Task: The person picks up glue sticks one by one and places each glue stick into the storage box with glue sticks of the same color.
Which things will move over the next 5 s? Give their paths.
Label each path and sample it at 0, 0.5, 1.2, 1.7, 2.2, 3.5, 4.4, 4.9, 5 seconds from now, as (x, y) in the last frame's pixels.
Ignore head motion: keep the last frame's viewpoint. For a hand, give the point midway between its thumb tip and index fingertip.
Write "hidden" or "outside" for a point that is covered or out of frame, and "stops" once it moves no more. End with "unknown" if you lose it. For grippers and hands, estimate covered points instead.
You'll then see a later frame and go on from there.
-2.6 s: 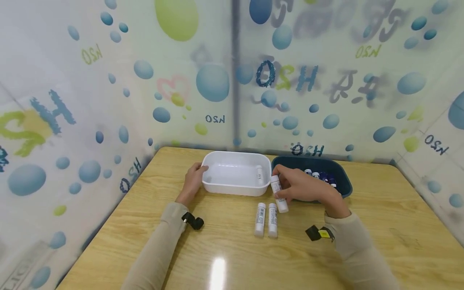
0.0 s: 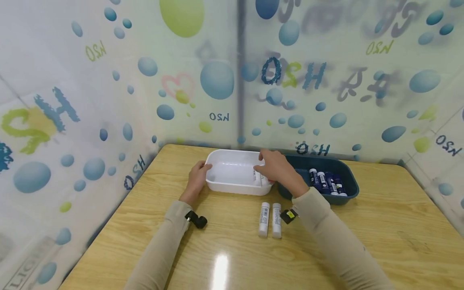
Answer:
white glue stick: (277, 220) (277, 220) (277, 220) (277, 220) (277, 220) (278, 224) (286, 220) stops
right hand: (254, 165) (274, 204) (282, 216) (282, 222) (279, 219) (273, 218) (278, 214) stops

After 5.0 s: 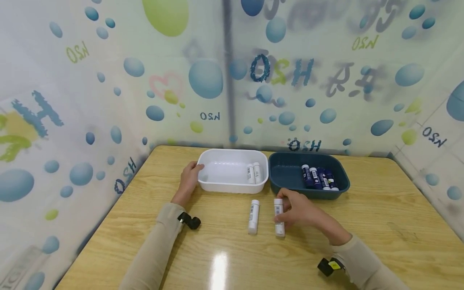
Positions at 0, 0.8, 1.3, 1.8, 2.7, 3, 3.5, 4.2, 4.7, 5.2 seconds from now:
white glue stick: (279, 217) (283, 206) (271, 188) (256, 171) (242, 153) (236, 151) (232, 155) (238, 161) (243, 168) (244, 171)
right hand: (271, 212) (275, 199) (264, 182) (250, 166) (234, 147) (229, 146) (225, 149) (232, 156) (237, 162) (236, 166)

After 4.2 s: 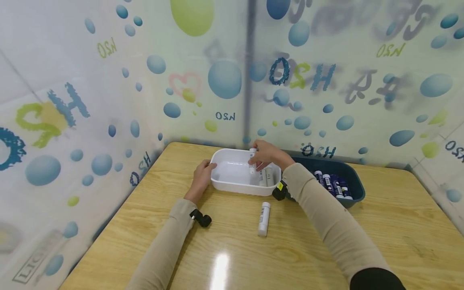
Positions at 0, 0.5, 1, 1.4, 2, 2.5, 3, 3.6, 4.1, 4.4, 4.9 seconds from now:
white glue stick: (252, 162) (257, 169) (257, 173) (257, 179) stops
right hand: (246, 156) (250, 163) (249, 167) (250, 173) (253, 164) (258, 184) (262, 208) (269, 224) (268, 222) (266, 215) (260, 212)

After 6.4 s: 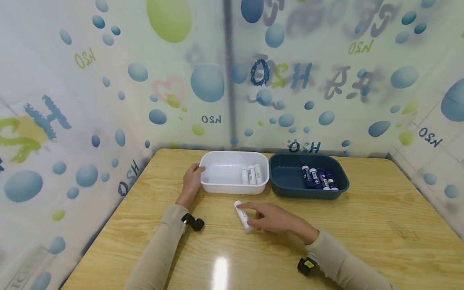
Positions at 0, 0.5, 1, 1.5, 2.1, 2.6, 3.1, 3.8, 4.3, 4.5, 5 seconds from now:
white glue stick: (244, 217) (252, 217) (264, 218) (269, 219) (269, 214) (268, 209) (253, 191) (227, 168) (218, 161) (220, 160) (224, 157)
right hand: (238, 215) (243, 223) (253, 214) (258, 213) (259, 208) (257, 203) (244, 187) (220, 163) (212, 157) (213, 155) (218, 152)

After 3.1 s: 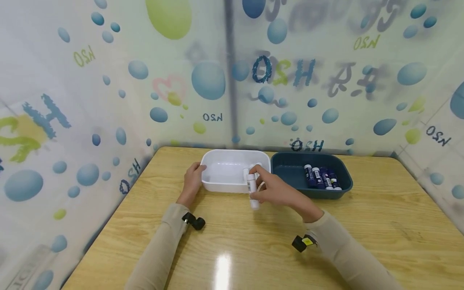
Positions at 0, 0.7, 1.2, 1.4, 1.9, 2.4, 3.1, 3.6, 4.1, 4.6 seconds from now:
white glue stick: (253, 192) (228, 168) (219, 161) (221, 160) (225, 156) (228, 157) (235, 170) (237, 179) stops
right hand: (245, 186) (221, 162) (213, 156) (214, 154) (219, 151) (222, 153) (228, 166) (232, 171) (229, 163) (245, 181)

